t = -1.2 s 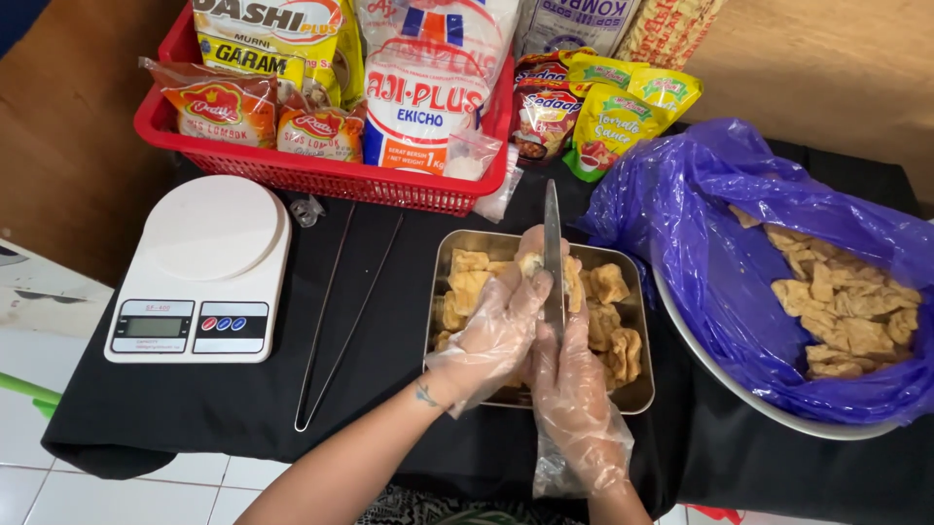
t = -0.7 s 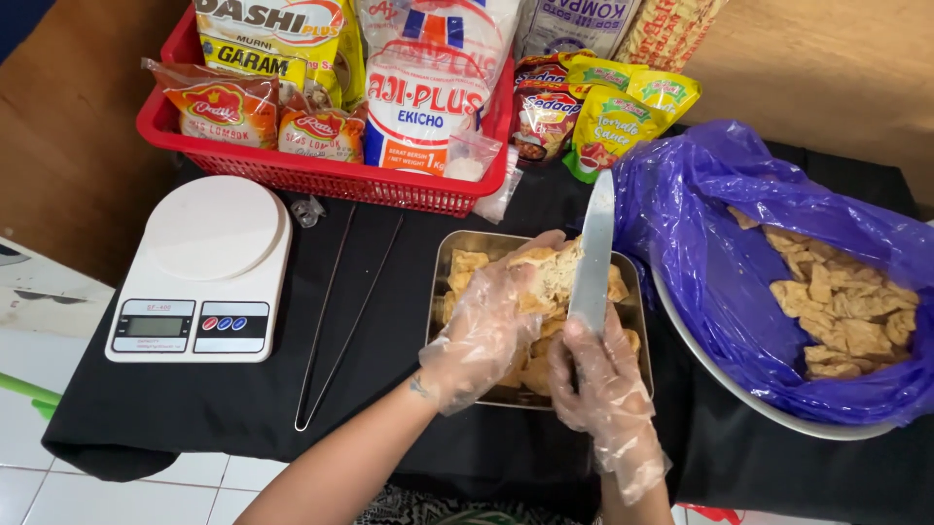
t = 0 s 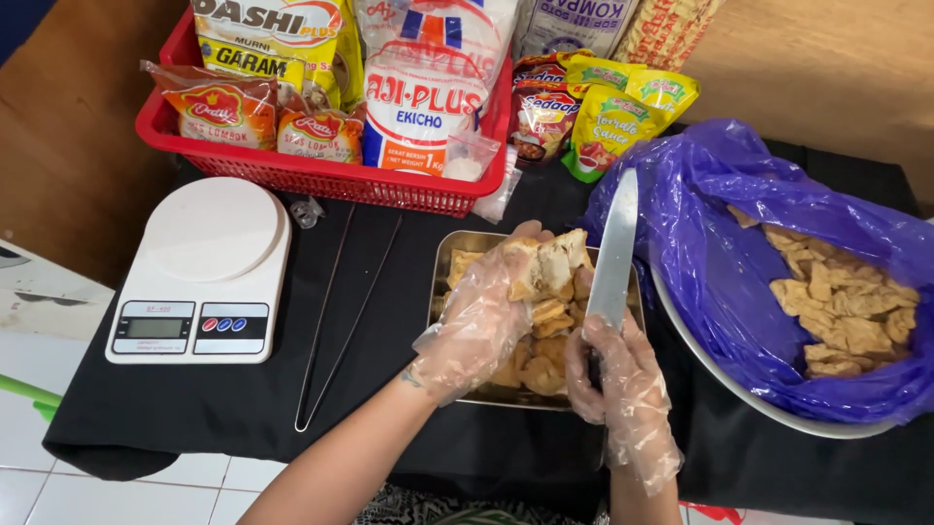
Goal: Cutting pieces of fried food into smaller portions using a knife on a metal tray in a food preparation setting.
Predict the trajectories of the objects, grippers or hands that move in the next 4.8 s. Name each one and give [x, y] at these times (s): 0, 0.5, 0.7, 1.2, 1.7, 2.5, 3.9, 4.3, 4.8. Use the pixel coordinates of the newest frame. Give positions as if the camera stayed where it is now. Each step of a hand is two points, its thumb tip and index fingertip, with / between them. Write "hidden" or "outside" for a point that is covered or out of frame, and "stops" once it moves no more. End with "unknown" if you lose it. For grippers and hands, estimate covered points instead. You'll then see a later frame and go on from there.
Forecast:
kitchen knife: [611, 271] [669, 280] [662, 277] [654, 273] [668, 265] [729, 284] [903, 219] outside outside
purple plastic bag of fried tofu: [781, 277] [781, 277] [781, 277] [781, 277] [781, 277] [781, 277] [781, 277] [791, 274] [797, 250]
fried tofu piece: [550, 265] [548, 273] [549, 272] [551, 278] [510, 250] hidden [517, 353] stops
left hand: [523, 254]/[538, 226] [527, 258]/[538, 231] [530, 258]/[543, 231] [533, 262]/[544, 236] [526, 246]/[526, 221] [521, 318]/[538, 303] [538, 264]/[497, 307] [540, 262]/[506, 304] [544, 264]/[505, 308]
right hand: [588, 319]/[580, 270] [621, 296]/[621, 275] [616, 293]/[612, 269] [600, 307]/[604, 279] [622, 305]/[608, 270] [685, 327]/[671, 289] [882, 257]/[921, 266] [933, 300]/outside outside

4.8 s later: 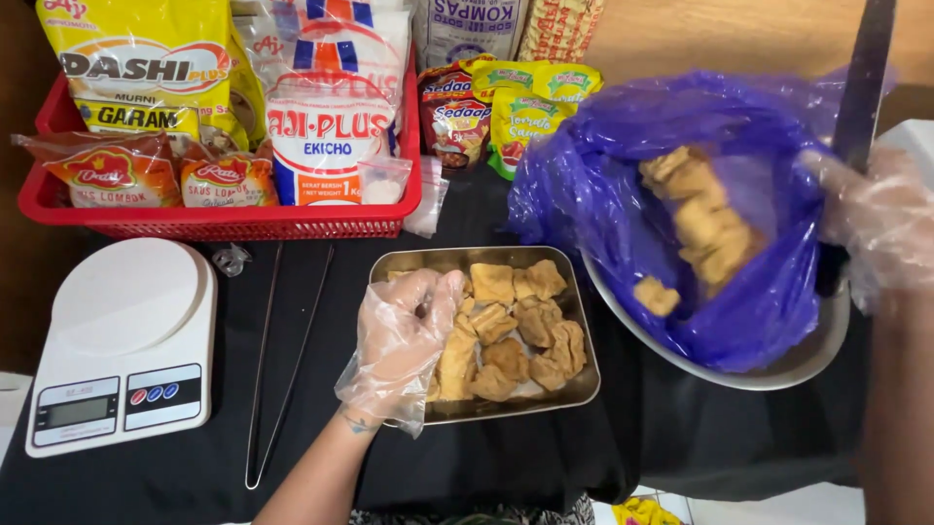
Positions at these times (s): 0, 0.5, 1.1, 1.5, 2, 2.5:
kitchen knife: [858, 117] [790, 182] [720, 250] [678, 290] [755, 237] [547, 194]
purple plastic bag of fried tofu: [693, 219] [710, 228] [731, 239] stops
fried tofu piece: hidden [671, 322] [671, 322] [663, 328] [686, 287] [475, 260]
left hand: [452, 276]/[423, 325] [454, 277]/[439, 318] [453, 279]/[425, 329] [446, 275]/[417, 328] [476, 302]/[464, 263] [489, 257]/[479, 225]

